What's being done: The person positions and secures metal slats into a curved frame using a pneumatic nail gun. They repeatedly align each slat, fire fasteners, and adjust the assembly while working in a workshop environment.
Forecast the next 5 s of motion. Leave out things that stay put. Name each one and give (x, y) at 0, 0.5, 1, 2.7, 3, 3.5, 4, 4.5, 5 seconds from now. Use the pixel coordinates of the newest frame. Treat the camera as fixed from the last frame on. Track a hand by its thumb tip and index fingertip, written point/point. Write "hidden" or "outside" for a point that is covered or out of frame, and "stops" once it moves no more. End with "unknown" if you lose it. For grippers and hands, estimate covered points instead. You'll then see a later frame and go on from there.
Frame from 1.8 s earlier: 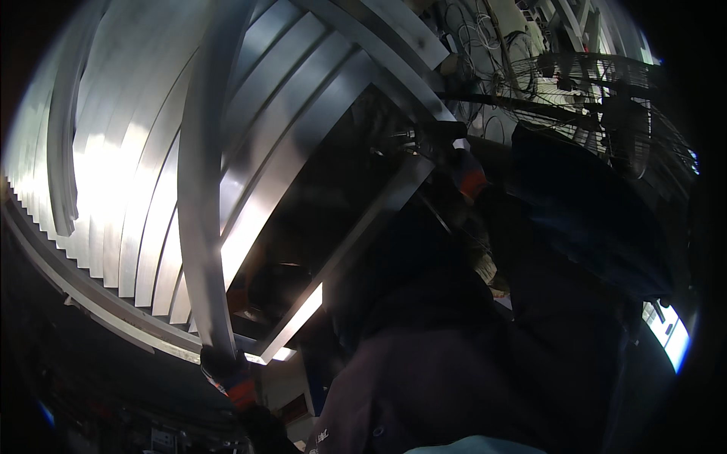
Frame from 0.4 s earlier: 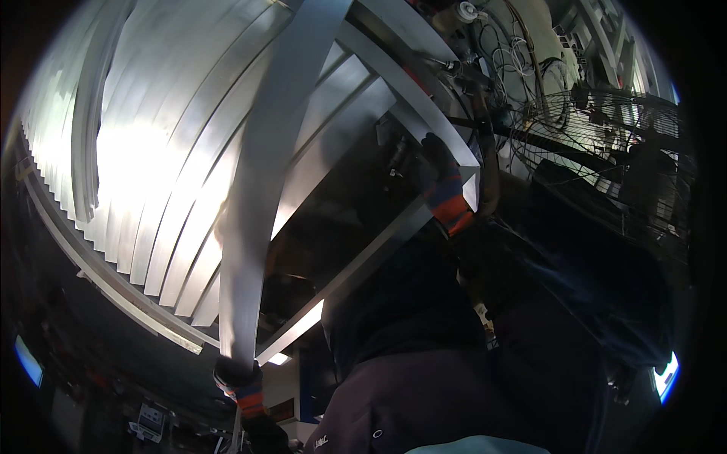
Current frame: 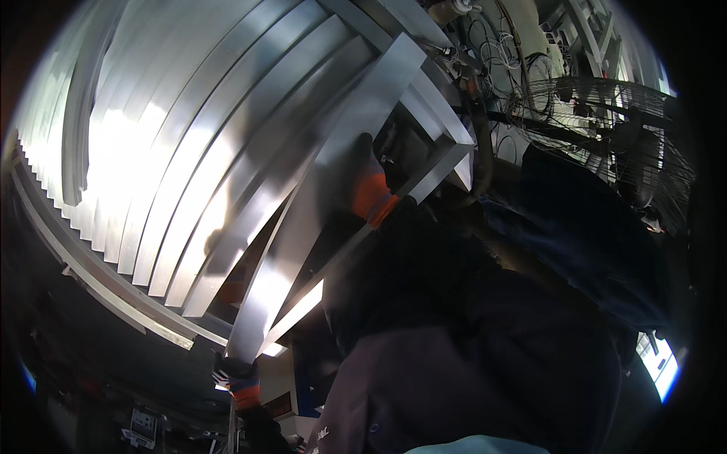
long aluminum slat: (323, 184) (320, 215) (307, 222) (270, 238) (268, 238) (262, 240) (264, 239) (293, 219) (318, 206)
handheld welding gun with hose: (469, 84) (469, 84) (469, 84) (469, 84) (469, 84) (469, 84) (469, 84) (469, 84) (480, 67)
left hand: (251, 357)/(218, 354) (240, 340)/(212, 334) (244, 322)/(208, 323) (219, 308)/(227, 292) (217, 305)/(226, 287) (211, 311)/(220, 288) (211, 309)/(218, 289) (218, 310)/(221, 294) (211, 318)/(214, 315)
right hand: (367, 137)/(336, 145) (357, 172)/(337, 184) (354, 177)/(360, 168) (369, 126)/(362, 130) (383, 94)/(366, 112) (364, 90)/(364, 109) (368, 104)/(368, 103) (450, 92)/(454, 94) (496, 98)/(504, 104)

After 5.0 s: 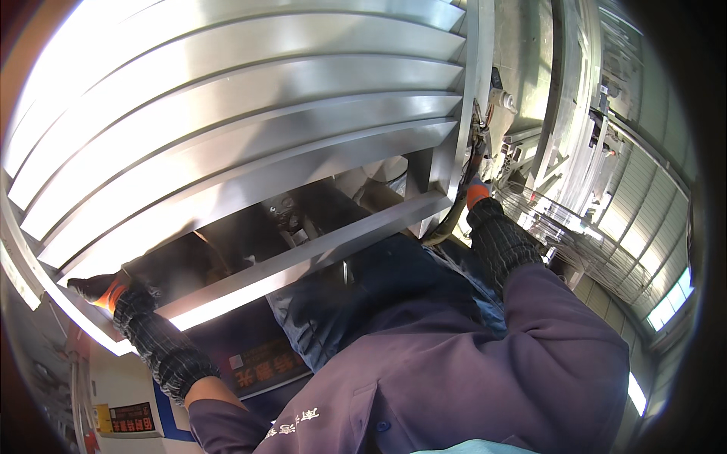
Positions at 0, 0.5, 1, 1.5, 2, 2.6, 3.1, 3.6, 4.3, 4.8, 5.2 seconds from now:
long aluminum slat: (261, 184) (264, 184) (239, 192) (212, 190) (186, 178) (140, 199) (125, 196) (122, 202) (120, 207) (123, 207) (208, 175)
handheld welding gun with hose: (478, 148) (480, 138) (492, 145) (495, 168) (243, 261) (77, 316) (83, 308) (84, 299) (84, 302) (86, 305) (89, 308)
left hand: (71, 280)/(73, 273) (68, 284)/(71, 277) (79, 274)/(81, 258) (77, 255)/(79, 239) (82, 247)/(93, 225) (84, 241)/(86, 227) (92, 236)/(88, 224) (96, 240)/(87, 227) (93, 242)/(89, 232) (96, 238)/(90, 234) (99, 233)/(95, 229)
right hand: (471, 176)/(471, 183) (479, 150)/(483, 155) (476, 163)/(473, 162) (475, 184)/(474, 184) (287, 333)/(270, 328) (94, 338)/(93, 317) (102, 330)/(102, 311) (103, 322)/(102, 302) (104, 323)/(104, 306) (106, 324)/(106, 310) (105, 322)/(117, 319)

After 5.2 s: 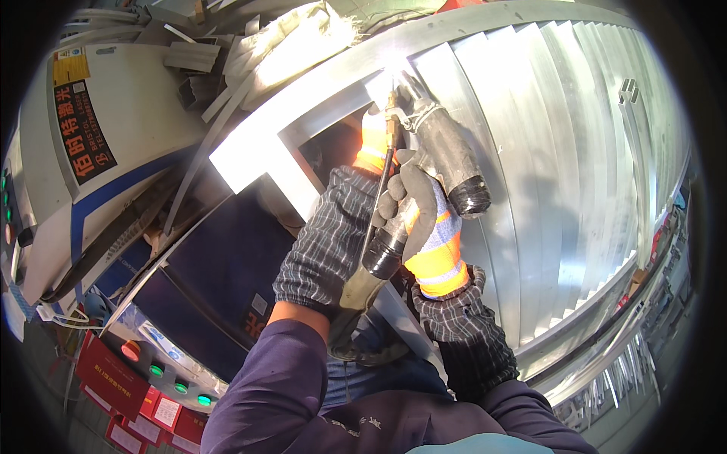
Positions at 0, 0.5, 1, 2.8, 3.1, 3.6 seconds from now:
handheld welding gun with hose: (443, 152) (436, 153) (432, 152) (585, 390) (464, 317) (334, 243)
left hand: (391, 105)/(397, 101) (390, 102)/(397, 97) (384, 101)/(391, 97) (426, 277)/(428, 269) (433, 383)/(448, 347) (375, 310)/(376, 297)
right hand: (413, 167)/(396, 176) (401, 172)/(390, 160) (392, 175)/(384, 162) (569, 400)/(575, 382) (462, 345)/(459, 337) (347, 284)/(355, 258)

